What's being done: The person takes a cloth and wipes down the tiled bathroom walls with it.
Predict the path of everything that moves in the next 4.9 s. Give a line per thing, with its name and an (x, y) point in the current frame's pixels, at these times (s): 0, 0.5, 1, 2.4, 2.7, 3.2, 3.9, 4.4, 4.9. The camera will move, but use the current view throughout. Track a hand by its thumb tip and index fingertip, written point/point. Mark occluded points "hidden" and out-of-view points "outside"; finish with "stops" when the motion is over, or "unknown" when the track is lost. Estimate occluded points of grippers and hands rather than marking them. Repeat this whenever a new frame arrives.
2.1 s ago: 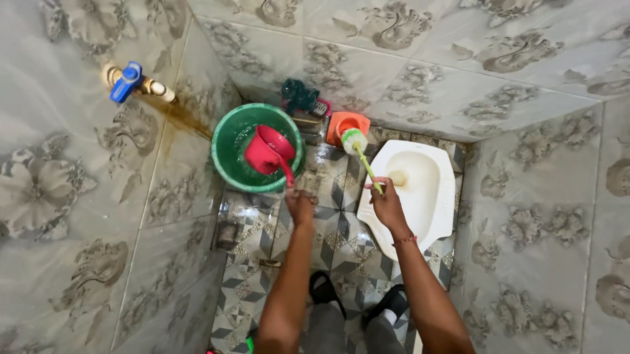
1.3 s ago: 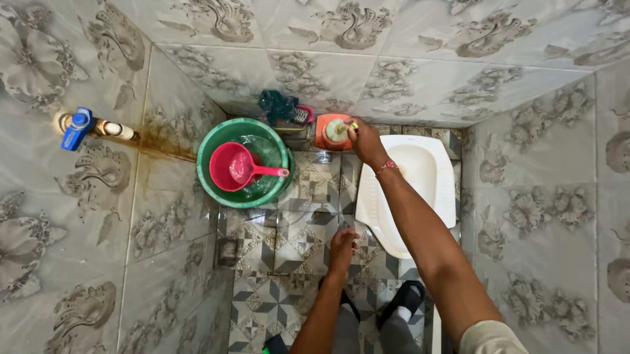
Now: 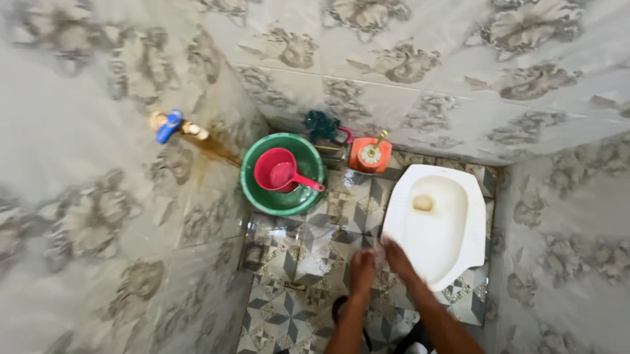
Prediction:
left hand: (371, 251)/(375, 252) (383, 249)/(376, 246) (296, 318)/(298, 313) outside outside outside outside outside outside
right hand: (384, 235)/(389, 232) (389, 262)/(389, 262) (361, 275)/(354, 268) outside outside outside outside outside outside

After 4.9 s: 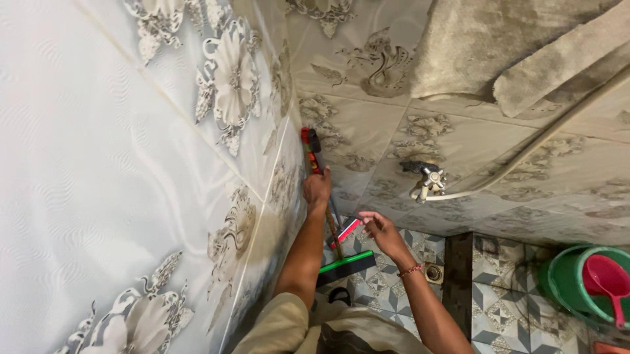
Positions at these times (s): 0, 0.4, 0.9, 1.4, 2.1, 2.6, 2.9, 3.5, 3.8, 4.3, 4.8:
beige cloth: (512, 51) (512, 51) (512, 51) (535, 45) (444, 182) (412, 222) (430, 262) (446, 290) (460, 303) (448, 296) (396, 278)
left hand: (328, 167)/(325, 179) (328, 169)/(334, 171) (341, 150)/(347, 148) (431, 91)/(431, 84) (386, 211)/(402, 159) (375, 230)/(387, 209) (398, 243)/(399, 238) (421, 273)/(419, 265) (432, 269)/(434, 262) (423, 271)/(424, 259) (373, 269)/(372, 255)
right hand: (366, 219)/(360, 216) (373, 217)/(367, 212) (445, 167)/(471, 130) (534, 87)/(564, 61) (491, 215)/(460, 173) (435, 235)/(422, 221) (452, 258)/(449, 245) (438, 308)/(439, 286) (462, 344)/(462, 309) (453, 309)/(441, 294) (416, 288)/(395, 283)

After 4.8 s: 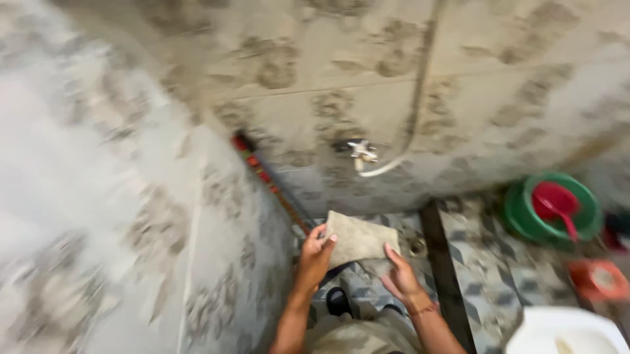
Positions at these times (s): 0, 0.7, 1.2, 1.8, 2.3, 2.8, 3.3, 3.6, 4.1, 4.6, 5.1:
beige cloth: (358, 241) (309, 273) (244, 298) (197, 320) (197, 329) (218, 332) (214, 268) (137, 187) (77, 304) (51, 331) outside
left hand: (334, 237)/(333, 224) (286, 289)/(262, 279) (214, 349)/(190, 341) outside outside outside outside outside outside outside outside
right hand: (385, 245)/(368, 245) (319, 264)/(315, 265) (257, 276)/(259, 268) (236, 293)/(213, 283) (238, 305)/(214, 279) (259, 284)/(222, 315) (224, 263)/(210, 262) (111, 267)/(102, 236) outside/(77, 335) outside/(24, 347) outside

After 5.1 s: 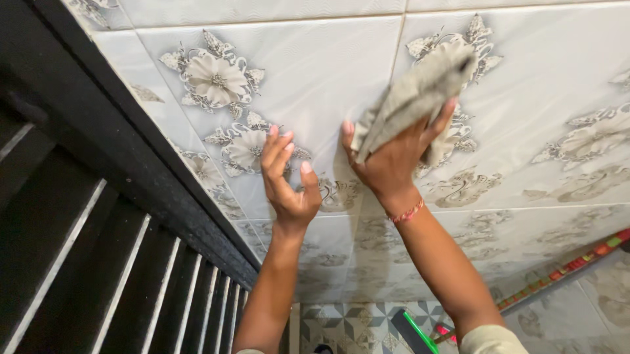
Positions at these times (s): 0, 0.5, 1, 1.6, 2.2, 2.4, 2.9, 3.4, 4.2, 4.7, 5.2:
beige cloth: (413, 102) (430, 113) (377, 80) (432, 60) (381, 101) (388, 82) (349, 69) (425, 58) (432, 50) (306, 90) (343, 19)
left hand: (303, 162)/(290, 146) (309, 158)/(298, 141) (316, 162)/(303, 145) (320, 164)/(305, 149) (320, 167)/(305, 151) (324, 169)/(306, 150) (323, 178)/(302, 153) (324, 175)/(304, 151) (301, 159)/(276, 146) (303, 177)/(270, 152) (307, 177)/(274, 155)
right hand: (345, 121)/(391, 85) (380, 132)/(394, 107) (353, 106)/(359, 74) (378, 66)/(463, 37) (340, 129)/(377, 104) (318, 120)/(378, 70) (339, 100)/(307, 59) (391, 88)/(425, 25) (417, 70)/outside (308, 131)/(281, 102) (344, 32)/outside

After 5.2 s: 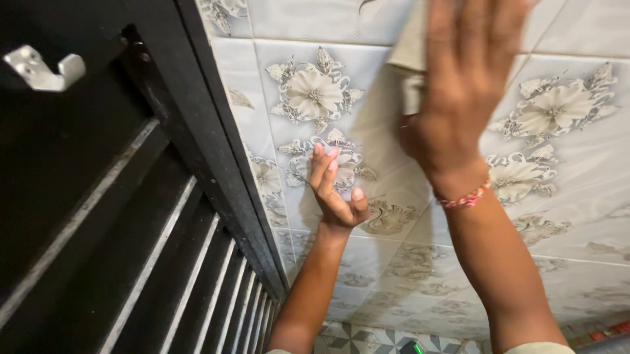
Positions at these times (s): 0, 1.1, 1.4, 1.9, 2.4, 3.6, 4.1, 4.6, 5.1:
beige cloth: (421, 54) (304, 46) (283, 74) (285, 76) (264, 55) hidden (289, 129) (270, 36) (300, 180)
left hand: (356, 187)/(332, 163) (357, 197)/(322, 168) (337, 205)/(296, 174) (326, 187)/(279, 161) (326, 192)/(279, 167) (324, 191)/(273, 169) (320, 209)/(264, 181) (316, 206)/(261, 180) (307, 249)/(265, 222)
right hand: (419, 64)/outside (318, 51)/outside (284, 119)/(251, 81) (303, 75)/(261, 22) (266, 55)/outside (264, 10)/(266, 12) (286, 155)/(250, 123) (293, 53)/(280, 32) (298, 206)/(273, 179)

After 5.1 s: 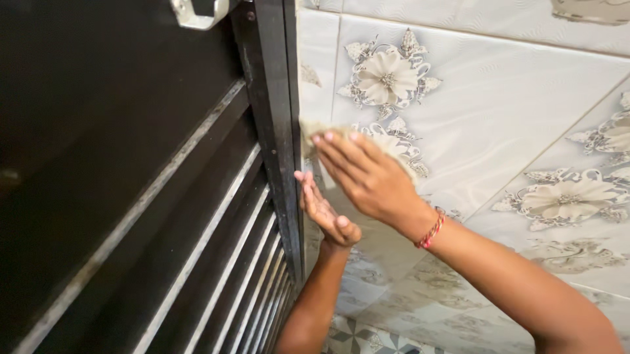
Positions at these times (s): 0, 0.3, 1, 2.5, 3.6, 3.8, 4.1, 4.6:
beige cloth: (349, 149) (352, 153) (347, 164) (373, 200) (352, 208) (339, 206) (342, 202) (354, 203)
left hand: (341, 218)/(304, 186) (342, 214)/(314, 182) (337, 220)/(314, 186) (339, 212)/(333, 181) (338, 234)/(332, 214) (343, 238)/(337, 217) (360, 222)/(338, 201) (365, 210)/(338, 198)
right hand: (341, 175)/(324, 143) (351, 169)/(333, 143) (346, 188)/(331, 159) (366, 219)/(350, 199) (349, 229)/(336, 206) (354, 240)/(338, 212) (373, 229)/(361, 221) (426, 222)/(412, 209)

